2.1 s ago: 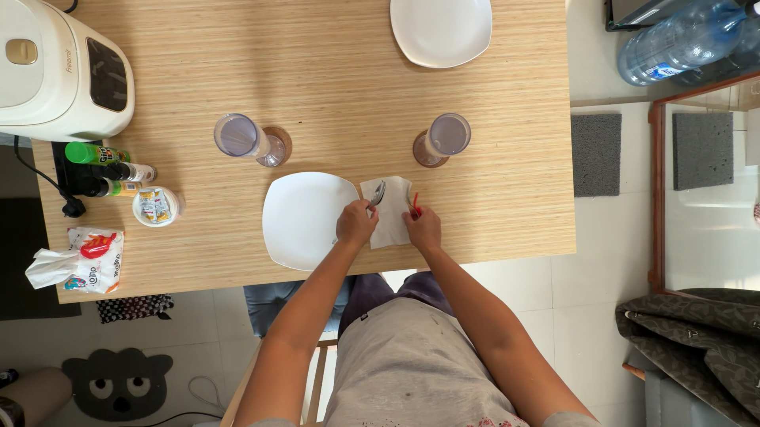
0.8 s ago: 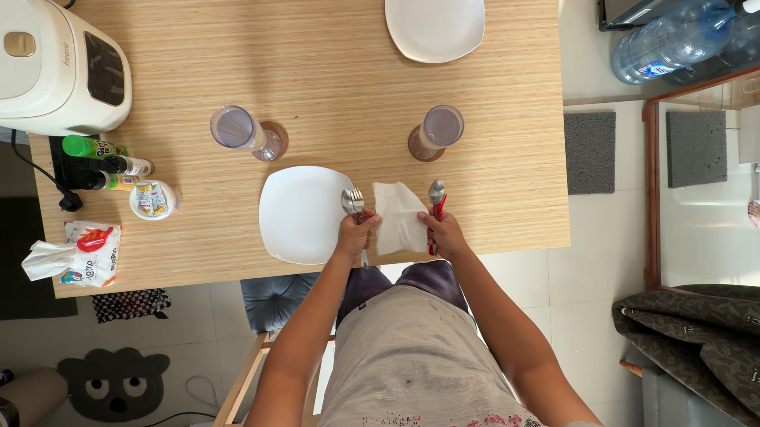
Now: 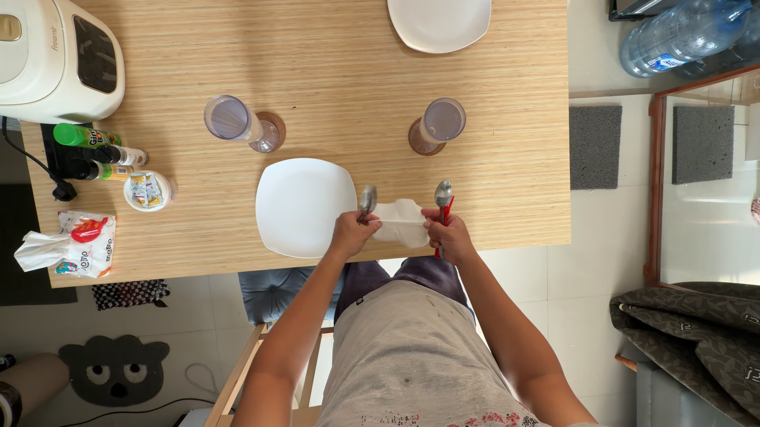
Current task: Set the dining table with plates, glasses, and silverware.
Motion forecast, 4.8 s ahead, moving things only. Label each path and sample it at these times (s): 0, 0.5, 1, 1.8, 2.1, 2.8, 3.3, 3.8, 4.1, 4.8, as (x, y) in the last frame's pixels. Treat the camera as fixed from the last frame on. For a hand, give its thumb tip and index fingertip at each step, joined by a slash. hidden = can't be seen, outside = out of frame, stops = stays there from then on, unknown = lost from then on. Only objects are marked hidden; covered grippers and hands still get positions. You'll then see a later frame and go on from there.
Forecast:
white paper napkin: (400, 222) (391, 198) (390, 194) (398, 191) (398, 191) (397, 193) (404, 202) (407, 266) stops
white paper napkin: (40, 250) (40, 250) (40, 250) (40, 250) (40, 250) (40, 250) (40, 250) (40, 250) outside outside
red plastic fork: (445, 216) (427, 180) (401, 208) (395, 212) (401, 212) (411, 286) stops
metal spoon: (443, 199) (419, 166) (391, 195) (385, 211) (487, 279) stops
metal spoon and fork pair: (366, 208) (363, 177) (357, 169) (367, 195) (369, 195) (383, 187) (380, 189) (359, 267) (348, 277) (346, 294)
left hand: (380, 224)/(373, 221) (370, 187)/(365, 188) (369, 180)/(359, 176) (383, 203)/(377, 206) (383, 205)/(374, 207) (387, 197)/(382, 196) (385, 195)/(385, 196) (347, 278)/(351, 281) (85, 355)/(11, 395) (223, 328)/(222, 323)
right hand: (426, 222)/(425, 213) (413, 184)/(418, 186) (398, 205)/(389, 208) (389, 210)/(396, 208) (395, 213)/(406, 213) (423, 182)/(429, 185) (416, 210)/(433, 203) (355, 262)/(345, 272) (342, 269)/(346, 283) (338, 321)/(338, 304)

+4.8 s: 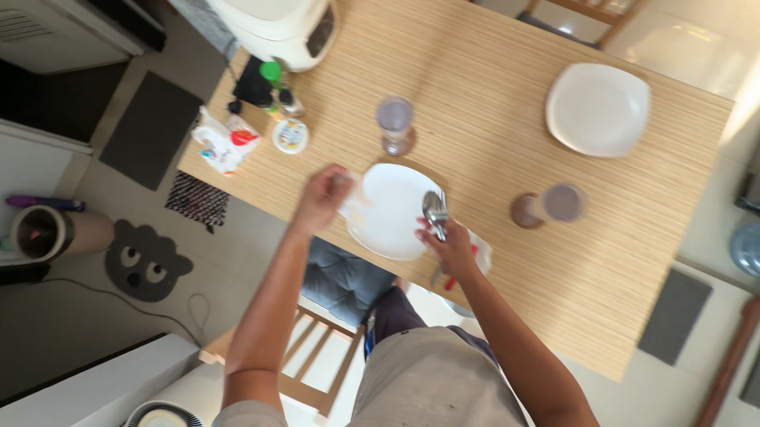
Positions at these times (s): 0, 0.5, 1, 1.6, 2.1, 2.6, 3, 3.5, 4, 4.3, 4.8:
white paper napkin: (353, 198) (679, 327) outside outside outside (727, 136) (711, 99) (639, 88) (498, 98) (467, 114) (436, 124)
metal spoon and fork pair: (436, 218) (585, 269) outside outside (698, 171) (667, 105) (663, 75) (608, 67) (479, 79) (443, 93) (470, 111)
white square plate: (598, 109) (598, 109) (598, 109) (598, 109) (598, 109) (598, 109) (598, 109) (598, 109) (548, 132) (551, 131) (553, 136)
left hand: (347, 182)/(347, 179) (549, 253)/(541, 237) (656, 260)/(628, 230) (719, 257)/(703, 249) (682, 227)/(672, 227) (668, 165)/(665, 172) (668, 133)/(668, 139) (625, 153)/(620, 155) (574, 154)/(577, 155) (582, 154)/(584, 154) (589, 155)/(591, 154)
right hand: (419, 233)/(423, 223) (567, 280)/(577, 286) (743, 258)/(753, 258) outside (699, 192)/(690, 187) (681, 119)/(675, 117) (677, 85)/(668, 84) (623, 78)/(613, 75) (493, 86)/(486, 84) (459, 99)/(448, 93) (473, 104)/(478, 108)

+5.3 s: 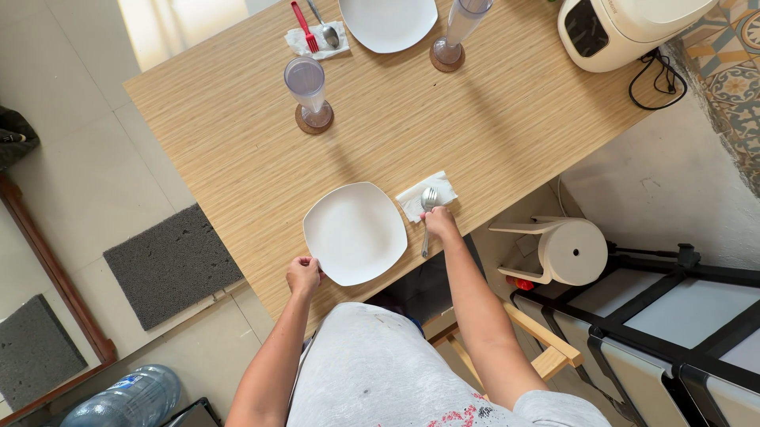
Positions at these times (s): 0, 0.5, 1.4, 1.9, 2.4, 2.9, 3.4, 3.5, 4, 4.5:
metal spoon and fork pair: (427, 217) (426, 217) (440, 177) stops
white square plate: (355, 234) (356, 232) (372, 189) stops
tall clear purple glass: (308, 90) (308, 90) (330, 44) (329, 45) (344, 59) (353, 63) (353, 60) (354, 59) (349, 43) (349, 43)
tall clear purple glass: (460, 26) (460, 26) outside outside (481, 2) (488, 18) (485, 33) (486, 35) (501, 16) (501, 16)
round brown coaster: (315, 117) (315, 117) (336, 81) (337, 80) (350, 94) (357, 97) (353, 90) (353, 88) (348, 80) (348, 80)
round brown coaster: (446, 56) (446, 56) (459, 16) (457, 13) (460, 36) (466, 49) (463, 61) (464, 63) (478, 47) (478, 47)
left hand: (316, 257)/(315, 262) (316, 254)/(311, 257) (346, 102)/(310, 78) (346, 102)/(312, 89) (356, 120)/(324, 106) (363, 127)/(329, 115) (365, 129)/(329, 116) (365, 131)/(330, 115) (317, 168)/(300, 162) (322, 196)/(318, 187)
right hand: (427, 214)/(423, 219) (421, 215)/(431, 215) (443, 40)/(479, 14) (443, 36)/(468, 15) (447, 61)/(471, 38) (451, 76)/(475, 52) (448, 87)/(474, 63) (449, 89)/(476, 66) (446, 143)/(472, 128) (353, 206)/(373, 191)

